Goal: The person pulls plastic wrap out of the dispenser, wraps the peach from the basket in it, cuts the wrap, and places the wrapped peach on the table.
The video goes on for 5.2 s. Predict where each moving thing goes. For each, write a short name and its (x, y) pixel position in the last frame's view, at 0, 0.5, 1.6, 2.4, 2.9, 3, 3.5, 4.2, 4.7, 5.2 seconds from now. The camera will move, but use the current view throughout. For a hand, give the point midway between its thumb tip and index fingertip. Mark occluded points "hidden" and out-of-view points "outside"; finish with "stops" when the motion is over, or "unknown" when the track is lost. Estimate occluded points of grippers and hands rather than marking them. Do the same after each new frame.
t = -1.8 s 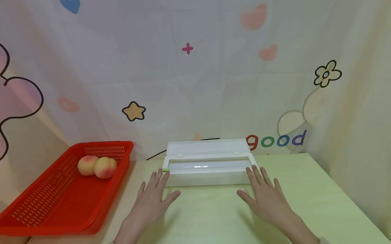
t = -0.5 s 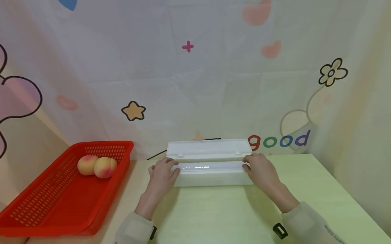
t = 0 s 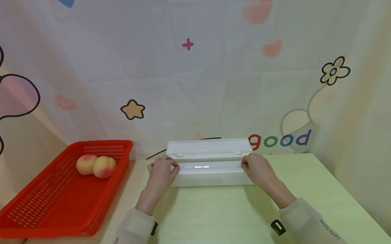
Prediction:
clear plastic wrap: (210, 167) (210, 166) (211, 164) (210, 163) (210, 163) (210, 162) (211, 162) (211, 161) stops
left hand: (181, 166) (180, 164) (183, 161) (182, 158) (181, 156) (182, 156) (181, 154) (180, 152) (179, 150) (179, 148)
right hand: (241, 164) (240, 162) (241, 158) (239, 158) (240, 157) (240, 157) (240, 154) (241, 151) (242, 149) (244, 147)

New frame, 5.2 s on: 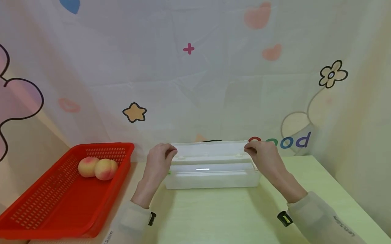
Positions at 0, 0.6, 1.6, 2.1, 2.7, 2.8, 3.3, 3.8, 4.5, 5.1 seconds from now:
clear plastic wrap: (211, 160) (211, 159) (212, 157) (211, 156) (211, 156) (211, 156) (211, 155) (212, 155) (213, 159) (214, 169)
left hand: (180, 150) (178, 148) (177, 146) (175, 144) (174, 143) (173, 143) (172, 143) (171, 144) (170, 152) (171, 165)
right hand: (244, 149) (245, 146) (247, 143) (248, 143) (250, 141) (250, 141) (251, 141) (254, 141) (259, 150) (262, 169)

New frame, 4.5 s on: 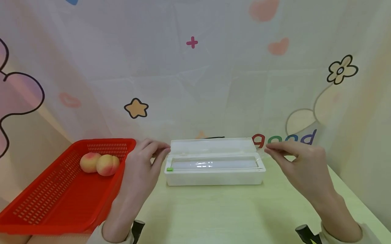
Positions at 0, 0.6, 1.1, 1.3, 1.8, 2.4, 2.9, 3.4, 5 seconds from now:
clear plastic wrap: (216, 157) (217, 167) (219, 175) (219, 179) (218, 192) (217, 198) (217, 199) (215, 201) (213, 202)
left hand: (173, 149) (173, 162) (178, 177) (178, 185) (180, 205) (180, 219) (181, 230) (178, 234) (143, 155)
right hand: (263, 148) (266, 168) (268, 184) (267, 191) (263, 211) (261, 223) (261, 226) (263, 226) (253, 172)

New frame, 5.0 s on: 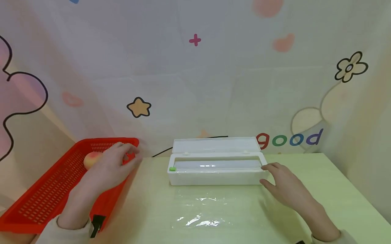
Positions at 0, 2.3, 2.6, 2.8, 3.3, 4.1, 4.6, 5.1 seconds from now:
yellow-pink peach: hidden (113, 166) (111, 164) (110, 161) (118, 149) (145, 143) (163, 148) (182, 163)
left hand: (146, 155) (124, 159) (121, 155) (120, 152) (126, 145) (152, 136) (168, 145) (186, 159)

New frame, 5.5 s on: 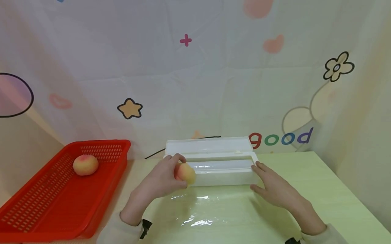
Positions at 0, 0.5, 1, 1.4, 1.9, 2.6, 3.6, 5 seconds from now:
clear plastic wrap: (211, 203) (211, 203) (211, 203) (211, 203) (211, 203) (215, 205) (215, 203) (215, 196)
yellow-pink peach: (185, 175) (205, 189) (214, 202) (216, 206) (216, 206) (216, 206) (217, 202) (215, 194)
left hand: (186, 170) (203, 183) (213, 193) (216, 198) (217, 199) (217, 198) (219, 202) (215, 189)

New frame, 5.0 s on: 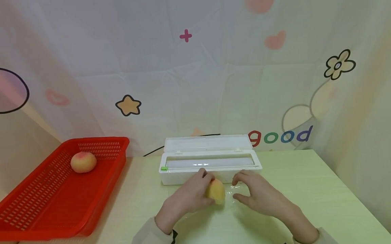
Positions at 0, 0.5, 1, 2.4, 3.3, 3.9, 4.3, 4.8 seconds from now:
clear plastic wrap: (215, 194) (214, 193) (213, 190) (216, 192) (218, 188) (212, 183) (211, 180) (209, 177)
yellow-pink peach: (214, 192) (213, 189) (214, 185) (216, 192) (216, 186) (212, 181) (211, 178) (209, 175)
left hand: (214, 186) (214, 182) (215, 178) (216, 193) (215, 183) (214, 172) (212, 166) (208, 162)
right hand: (232, 188) (219, 207) (218, 195) (226, 190) (227, 192) (219, 183) (215, 179) (212, 173)

